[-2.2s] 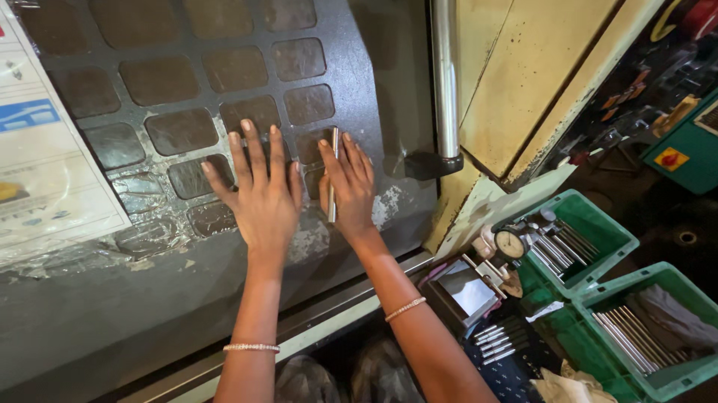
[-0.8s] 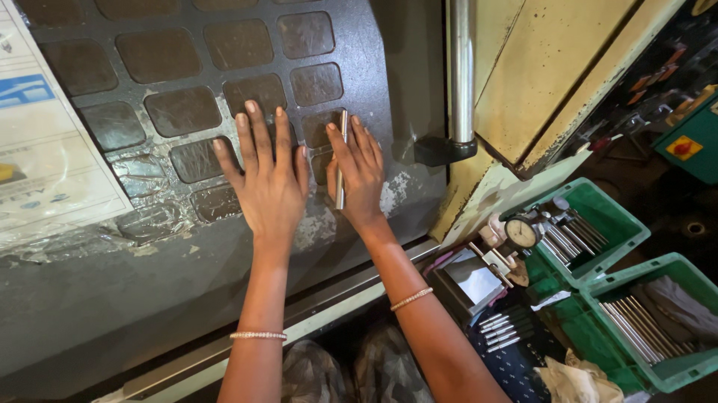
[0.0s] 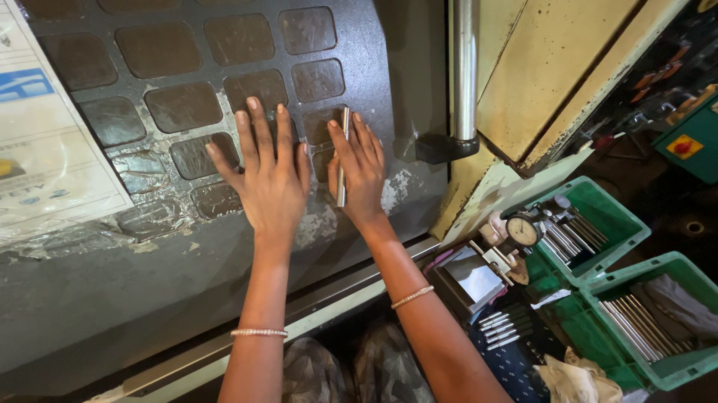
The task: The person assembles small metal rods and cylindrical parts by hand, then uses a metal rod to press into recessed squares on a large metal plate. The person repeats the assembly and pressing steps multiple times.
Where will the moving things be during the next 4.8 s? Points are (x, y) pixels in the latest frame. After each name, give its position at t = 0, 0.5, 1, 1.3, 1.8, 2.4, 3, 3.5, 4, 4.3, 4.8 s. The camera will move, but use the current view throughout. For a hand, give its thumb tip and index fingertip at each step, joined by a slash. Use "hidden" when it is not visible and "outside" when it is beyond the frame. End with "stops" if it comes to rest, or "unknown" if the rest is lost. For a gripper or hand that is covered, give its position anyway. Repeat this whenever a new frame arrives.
grey sliding machine door with grid windows and steel handle: (204, 156) (204, 156) (204, 156) (204, 156) (204, 156) (204, 156) (208, 153) (215, 167) (226, 175) (197, 186) (184, 185)
shiny steel rod: (343, 157) (343, 157) (343, 157) (344, 157) (344, 159) (410, 227) (483, 268) (474, 235) (483, 201) (448, 183) (346, 150)
left hand: (302, 144)/(279, 108) (302, 144)/(279, 109) (304, 143)/(279, 107) (305, 143)/(280, 107) (306, 145)/(280, 108) (342, 136)/(317, 105) (475, 86)/(462, 87) (425, 92)/(409, 92) (333, 113)/(319, 122) (290, 126)/(271, 138) (316, 144)/(300, 162)
right hand: (339, 154)/(335, 121) (339, 153)/(335, 122) (342, 152)/(337, 122) (343, 153)/(337, 122) (342, 153)/(336, 124) (398, 213)/(399, 194) (485, 248)/(467, 238) (474, 222)/(448, 214) (455, 202)/(437, 202) (429, 172)/(414, 187) (323, 116)/(315, 129)

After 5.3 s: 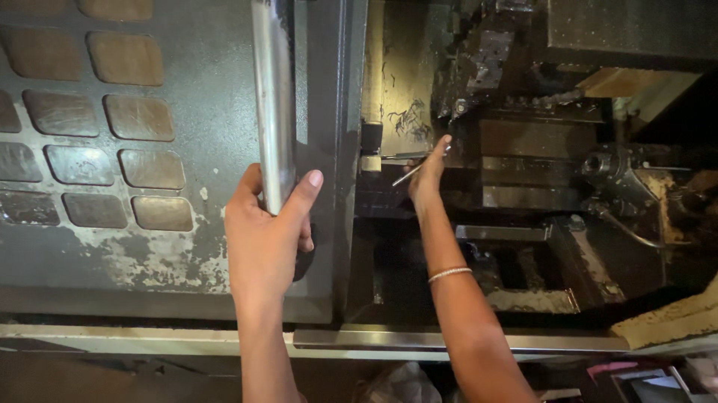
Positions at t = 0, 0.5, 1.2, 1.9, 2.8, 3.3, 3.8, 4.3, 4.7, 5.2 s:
grey sliding machine door with grid windows and steel handle: (163, 166) (161, 168) (162, 165) (162, 167) (165, 166) (216, 165) (364, 169) (452, 178) (465, 188) (470, 202)
shiny steel rod: (421, 167) (386, 155) (384, 155) (382, 157) (378, 144) hidden hidden hidden hidden hidden
shiny steel rod: (406, 157) (381, 183) (409, 179) (411, 167) (402, 265) (470, 290) (690, 338) outside outside (673, 373)
left hand: (317, 173)/(299, 188) (313, 176)/(297, 187) (289, 182)/(276, 193) (283, 185)/(274, 191) (268, 170)/(258, 173) (339, 148)/(326, 150) (527, 154)/(512, 155) (651, 164)/(620, 164) (648, 166)/(617, 157) (665, 162)/(626, 143)
right hand: (453, 124)/(421, 135) (394, 132)/(384, 144) (391, 149)/(396, 149) (388, 154)/(393, 153) (391, 233)/(390, 234) (447, 246)/(447, 249) (600, 287)/(615, 282) outside outside (611, 370)/(618, 353)

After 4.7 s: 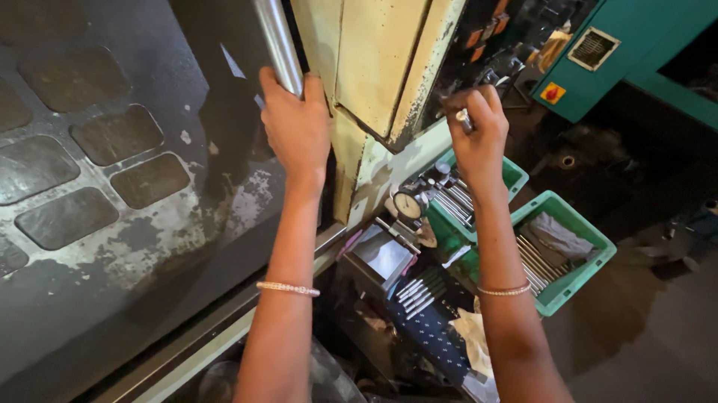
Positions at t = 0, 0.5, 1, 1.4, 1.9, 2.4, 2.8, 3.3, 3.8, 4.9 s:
grey sliding machine door with grid windows and steel handle: (140, 185) (150, 199) stops
shiny steel rod: (464, 120) (384, 237) (411, 246) (411, 247) (412, 253) (415, 239) (415, 238) (414, 235) (444, 232) (349, 331)
left hand: (309, 77)/(290, 78) (315, 69)/(287, 62) (335, 64)/(313, 80) (337, 66)/(317, 80) (341, 70)/(325, 87) (338, 66)/(302, 65) (336, 67)/(305, 68) (337, 70)/(300, 65) (333, 66)/(292, 53) (322, 317)/(339, 309)
right hand: (452, 113)/(451, 104) (379, 248)/(379, 232) (400, 255)/(401, 246) (395, 263)/(397, 256) (400, 272)/(400, 261) (402, 257)/(405, 252) (403, 251)/(406, 247) (403, 249)/(406, 244) (433, 240)/(432, 234) (341, 337)/(347, 331)

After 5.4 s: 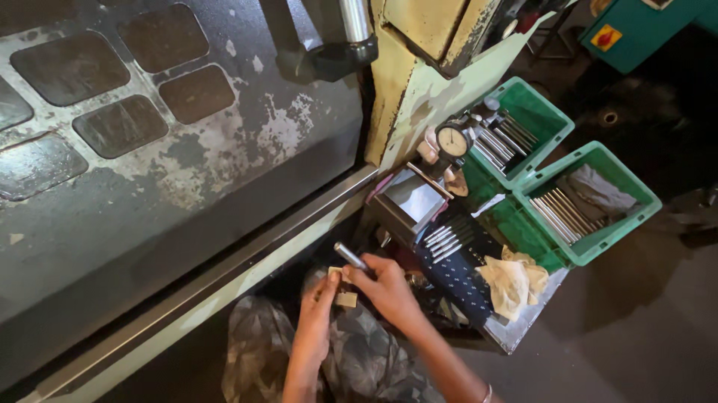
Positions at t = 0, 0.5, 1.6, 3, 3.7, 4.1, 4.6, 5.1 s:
shiny steel rod: (353, 260) (359, 264) (363, 287) (351, 276) (355, 278) (385, 250) (320, 305) (358, 277)
flat metal snap gauge: (342, 288) (345, 275) (322, 274) (343, 304) (351, 304) (355, 303) (334, 289) (344, 293)
left hand: (332, 277)/(347, 278) (328, 265)/(349, 263) (312, 276)/(326, 265) (325, 269)/(349, 285) (339, 272)/(357, 280) (343, 263)/(356, 288) (313, 269)/(332, 269) (325, 271)/(330, 263)
right hand: (347, 270)/(353, 278) (375, 270)/(367, 270) (345, 301)/(343, 305) (373, 287)/(368, 272) (376, 291)/(368, 293) (374, 268)/(382, 274) (337, 314)/(346, 302) (355, 293)/(363, 279)

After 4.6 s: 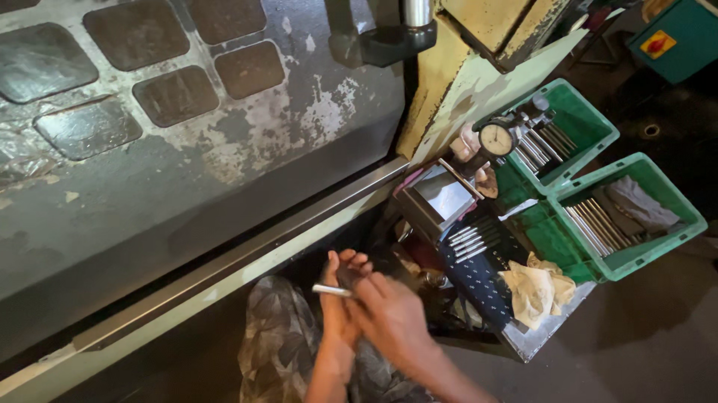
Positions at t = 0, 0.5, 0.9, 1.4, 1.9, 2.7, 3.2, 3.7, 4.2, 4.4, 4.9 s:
shiny steel rod: (335, 291) (373, 268) (456, 206) (460, 169) (451, 198) (454, 198) (454, 187) (451, 188) (514, 162) (503, 155) hidden
left hand: (329, 256)/(348, 257) (342, 259)/(347, 251) (365, 261)/(369, 247) (362, 269)/(370, 264) (367, 273)/(376, 269) (366, 273)/(374, 269) (366, 271)/(373, 267) (369, 268)/(377, 265) (428, 266)/(433, 267) (442, 274)/(436, 263) (448, 277)/(433, 249)
right hand: (351, 302)/(361, 291) (369, 284)/(378, 270) (455, 213)/(453, 210) (460, 182)/(468, 175) (443, 201)/(448, 194) (442, 210)/(446, 206) (448, 192)/(455, 193) (447, 192)/(452, 184) (509, 156)/(519, 152) (497, 148)/(499, 157) (480, 210)/(488, 212)

